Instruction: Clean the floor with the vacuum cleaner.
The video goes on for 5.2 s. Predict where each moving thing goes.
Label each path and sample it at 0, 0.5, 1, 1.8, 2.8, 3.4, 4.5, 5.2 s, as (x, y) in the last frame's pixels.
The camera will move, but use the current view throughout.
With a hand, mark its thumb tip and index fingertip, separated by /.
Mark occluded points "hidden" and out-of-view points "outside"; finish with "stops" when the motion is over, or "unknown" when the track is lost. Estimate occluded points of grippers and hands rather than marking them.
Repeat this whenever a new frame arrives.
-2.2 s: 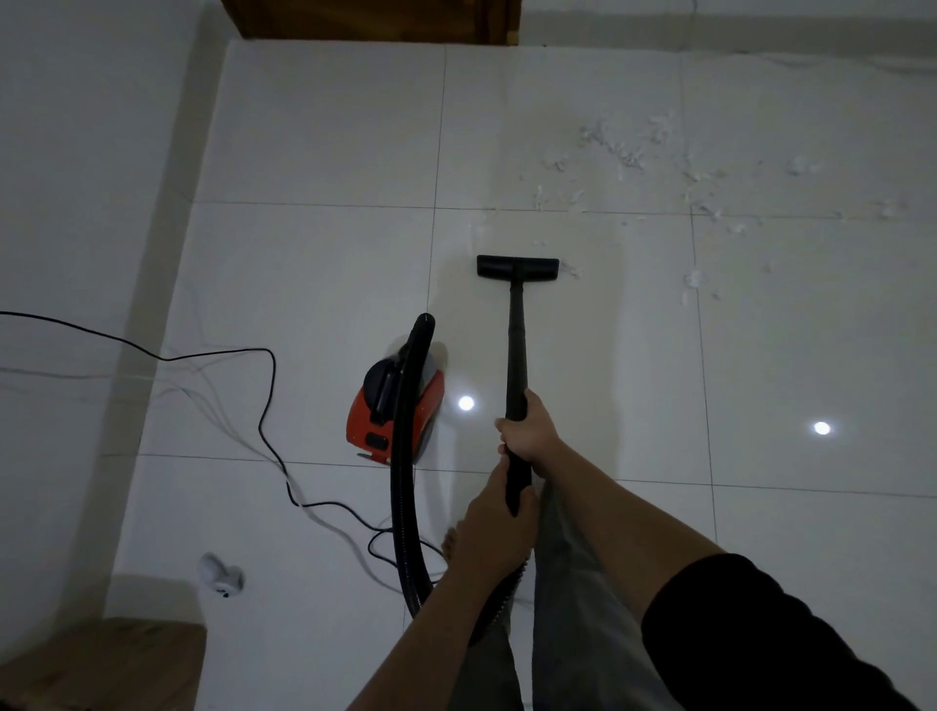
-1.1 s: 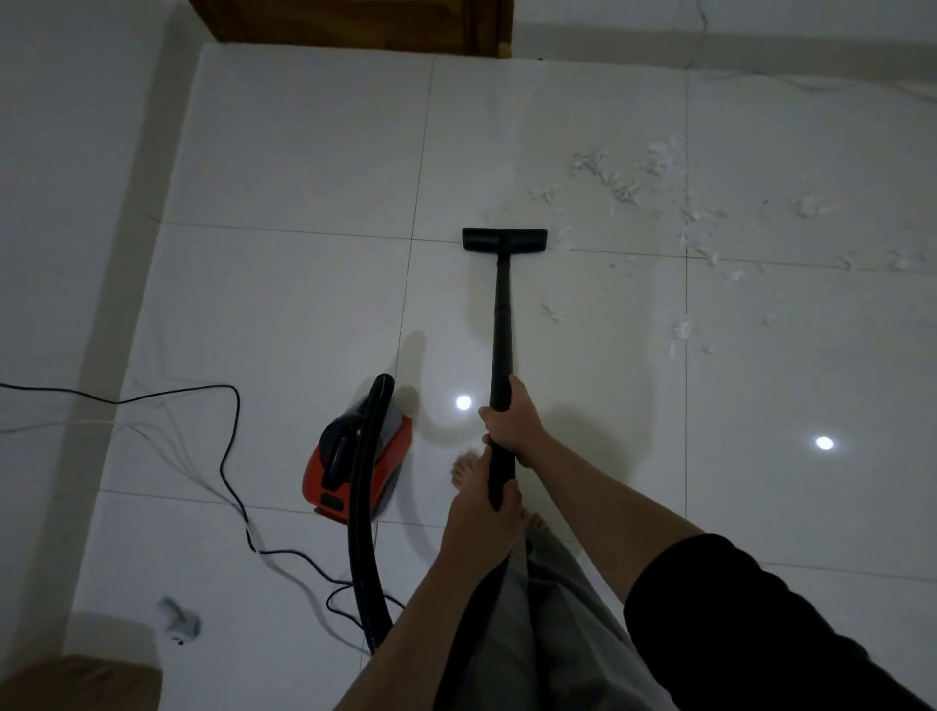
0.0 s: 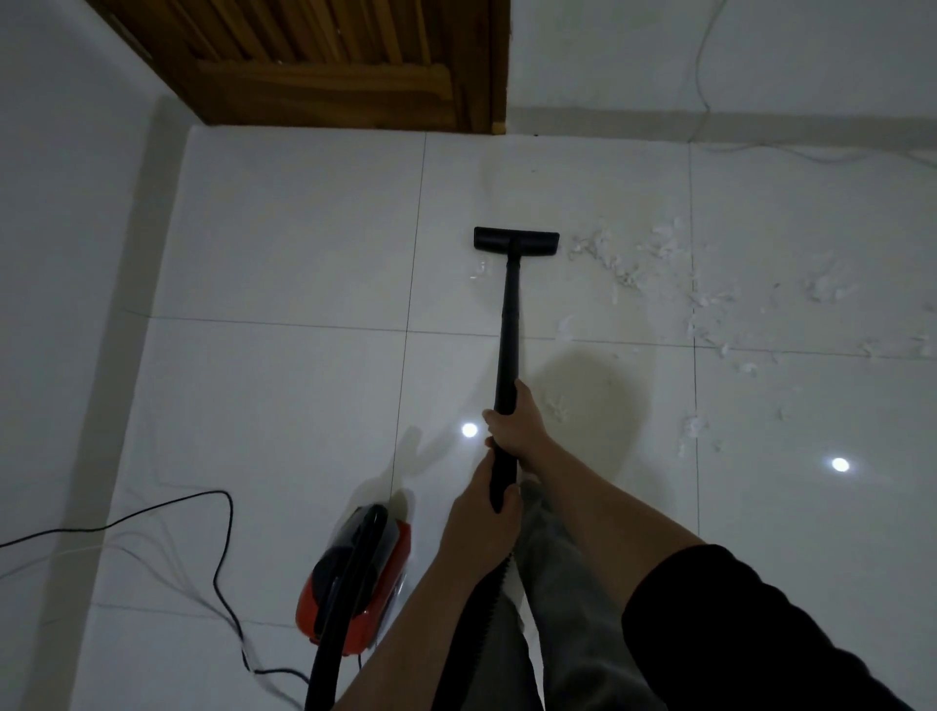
black vacuum wand with floor nozzle and hose: (509, 334) (529, 256) (533, 188) (532, 151) (600, 152) (677, 196) (705, 346) (683, 419)
left hand: (517, 478)/(504, 440) (537, 384)/(523, 351) (540, 302)/(534, 280) (536, 254)/(527, 235) (612, 233)/(598, 220) (717, 285)/(693, 269) (762, 492)/(721, 448) (734, 582)/(701, 531)
right hand: (486, 415)/(511, 380) (510, 340)/(530, 313) (512, 274)/(538, 251) (513, 233)/(537, 215) (578, 221)/(590, 207) (641, 267)/(646, 253) (666, 419)/(668, 395) (644, 484)/(649, 458)

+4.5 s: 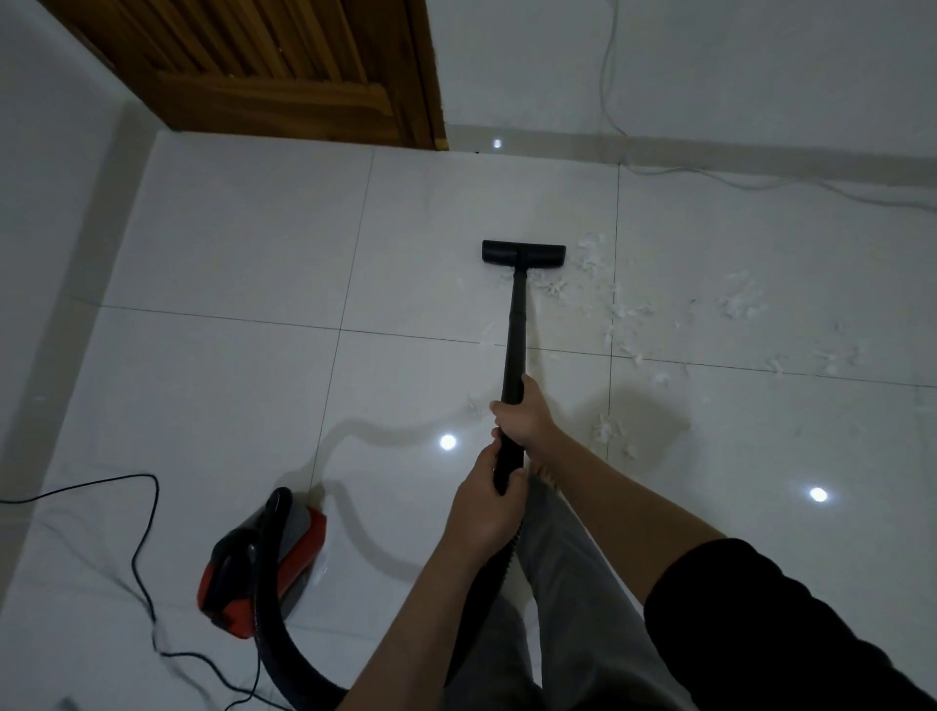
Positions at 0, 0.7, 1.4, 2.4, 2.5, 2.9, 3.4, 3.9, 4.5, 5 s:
black vacuum wand with floor nozzle and hose: (515, 337) (489, 403) (465, 482) (476, 603) (474, 619) (449, 670) outside outside outside outside
left hand: (522, 464)/(506, 427) (489, 545)/(480, 502) (459, 652)/(457, 602) outside outside outside outside outside outside outside
right hand: (494, 407)/(506, 386) (469, 466)/(483, 443) (450, 542)/(467, 508) (459, 653)/(482, 595) (456, 668)/(483, 605) outside/(457, 664) outside outside outside outside

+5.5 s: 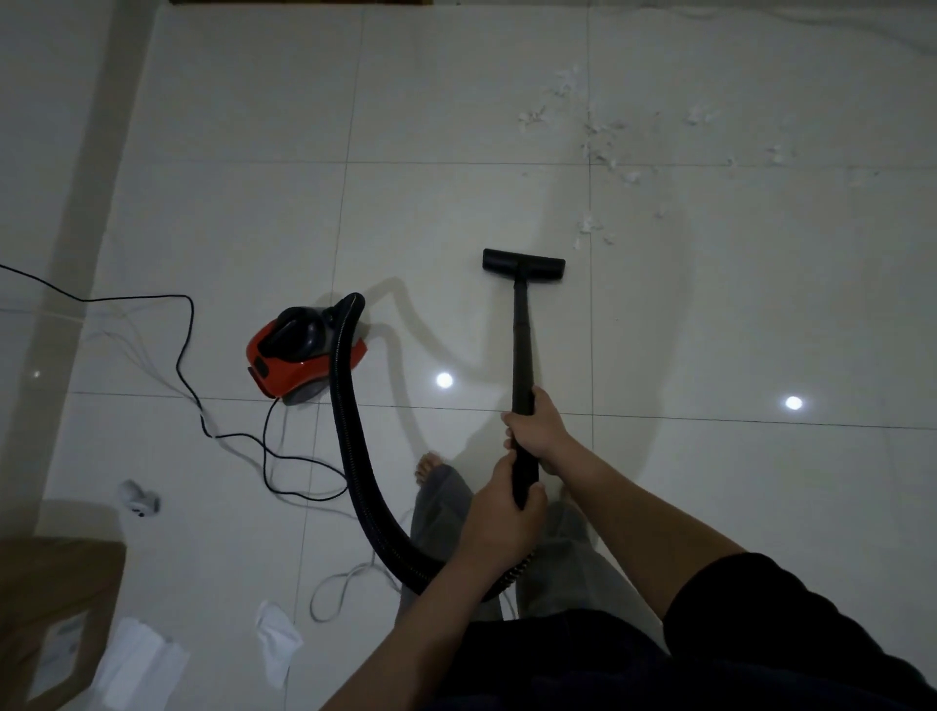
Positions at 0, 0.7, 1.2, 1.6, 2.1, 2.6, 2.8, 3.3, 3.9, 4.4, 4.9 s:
black vacuum wand with floor nozzle and hose: (523, 349) (626, 349) (606, 287) (594, 250) (602, 200) (607, 156) (603, 141) (586, 102) (575, 64) (585, 14) outside
left hand: (538, 480)/(533, 452) (685, 472)/(662, 448) (653, 394)/(627, 370) (634, 349)/(610, 332) (638, 288)/(611, 280) (639, 243)/(616, 231) (631, 227)/(613, 211) (606, 180)/(591, 166) (598, 125)/(583, 126) (605, 69)/(587, 72) (616, 30)/(599, 35)
right hand: (505, 417)/(523, 390) (605, 418)/(615, 387) (589, 356)/(604, 329) (574, 324)/(586, 302) (577, 277)/(596, 253) (586, 238)/(604, 218) (581, 220)/(599, 201) (567, 176)/(586, 163) (556, 140)/(573, 128) (566, 87)/(583, 79) (577, 55)/(594, 49)

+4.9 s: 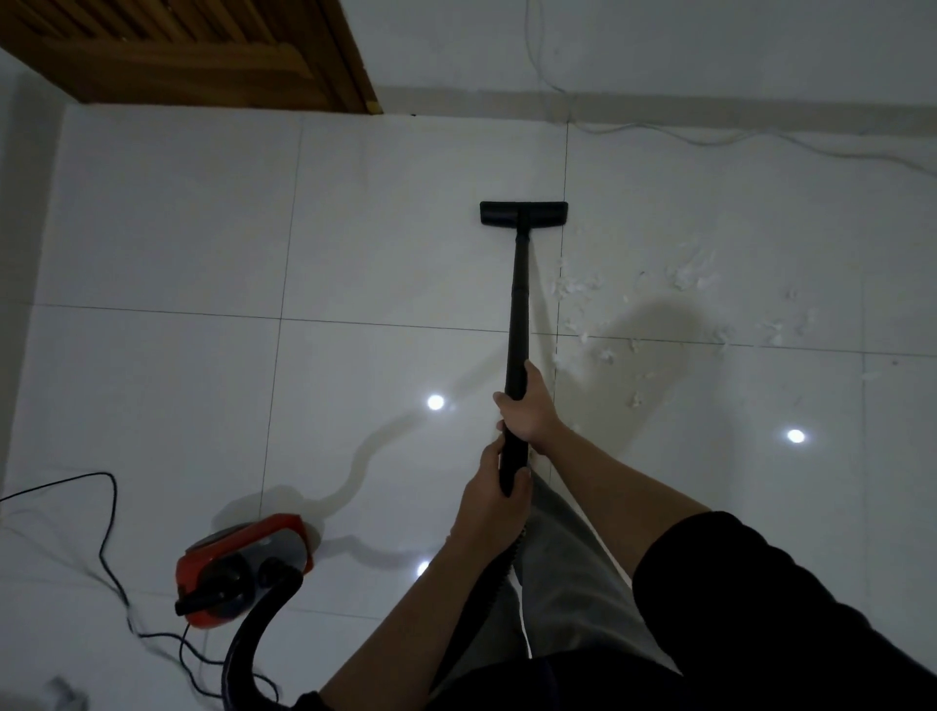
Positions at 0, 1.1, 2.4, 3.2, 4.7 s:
black vacuum wand with floor nozzle and hose: (518, 317) (523, 205) (521, 205) (607, 197) (651, 422)
left hand: (523, 464)/(509, 433) (529, 324)/(515, 305) (532, 314)/(518, 290) (614, 298)/(601, 283) (691, 563)/(669, 524)
right hand: (496, 396)/(526, 361) (504, 285)/(530, 255) (505, 276)/(527, 249) (585, 260)/(602, 245) (621, 467)/(628, 437)

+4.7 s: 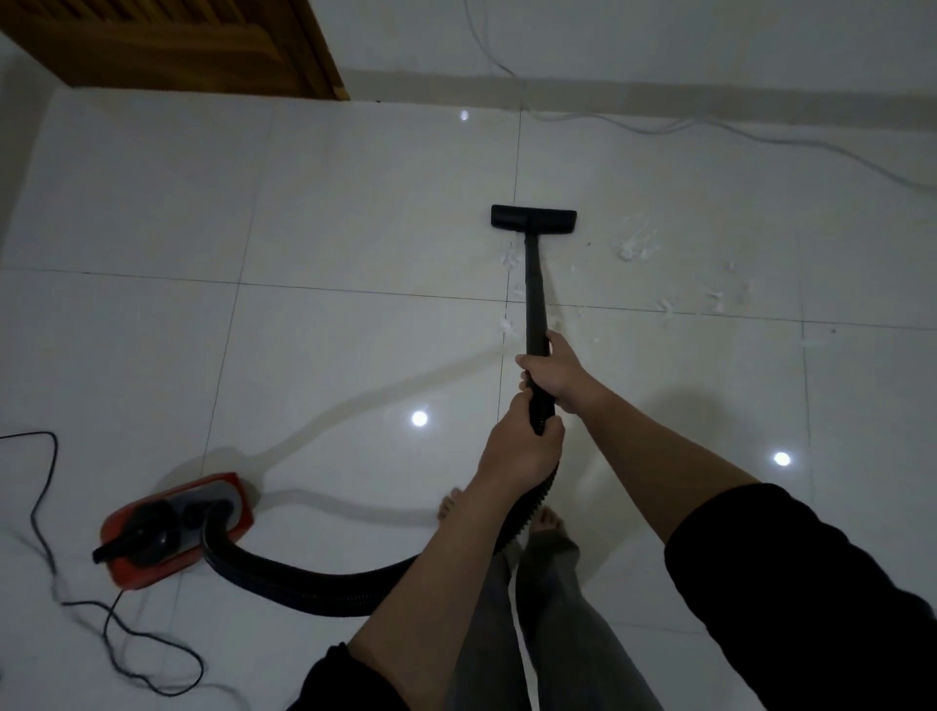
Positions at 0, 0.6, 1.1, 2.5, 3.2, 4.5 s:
black vacuum wand with floor nozzle and hose: (536, 302) (558, 351) (550, 379) (559, 429) (555, 490) (476, 672)
left hand: (557, 415)/(546, 391) (580, 486)/(568, 454) (578, 531)/(559, 491) (585, 615)/(567, 561) (585, 699)/(567, 635) outside
right hand: (518, 361)/(531, 340) (535, 416)/(552, 388) (525, 448)/(541, 418) (527, 501)/(554, 452) (518, 555)/(546, 504) (450, 701)/(475, 653)

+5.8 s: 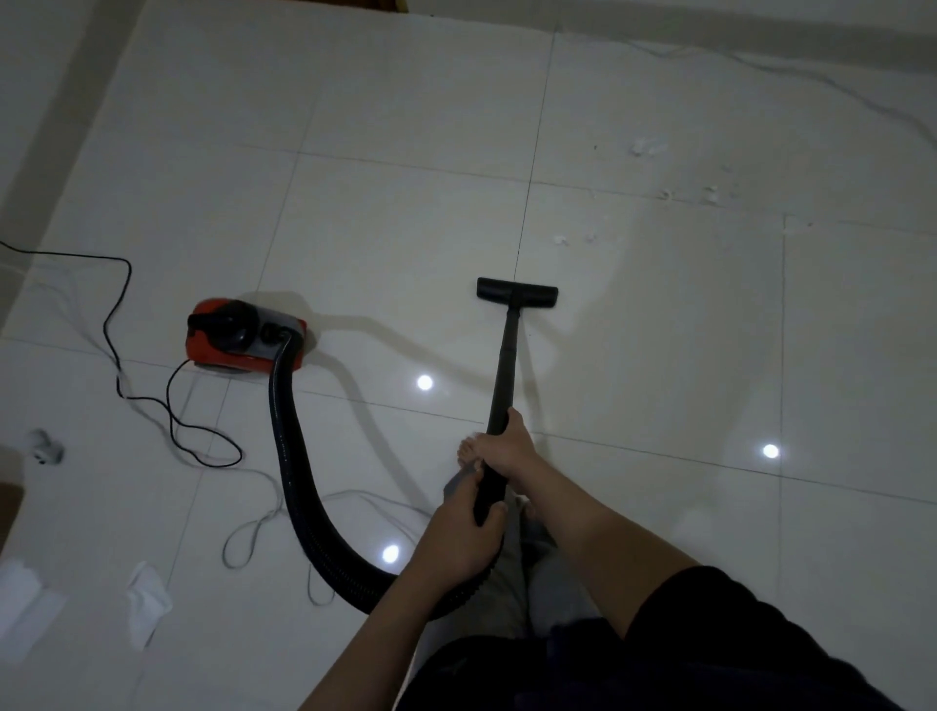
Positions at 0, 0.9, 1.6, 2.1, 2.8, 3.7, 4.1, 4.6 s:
black vacuum wand with floor nozzle and hose: (505, 374) (466, 448) (453, 451) (531, 395) (600, 310) (618, 207) (647, 150) (662, 107)
left hand: (505, 497)/(497, 460) (435, 599)/(438, 556) (418, 590)/(424, 551) (522, 519)/(522, 489) (618, 416)/(608, 395) (643, 279)/(626, 272) (667, 216)/(650, 210) (681, 166)/(661, 159)
right hand: (469, 441)/(493, 413) (433, 506)/(461, 477) (424, 502)/(446, 480) (501, 451)/(517, 432) (564, 374)/(583, 354) (586, 278)/(602, 267) (610, 220)/(628, 211) (627, 173)/(644, 168)

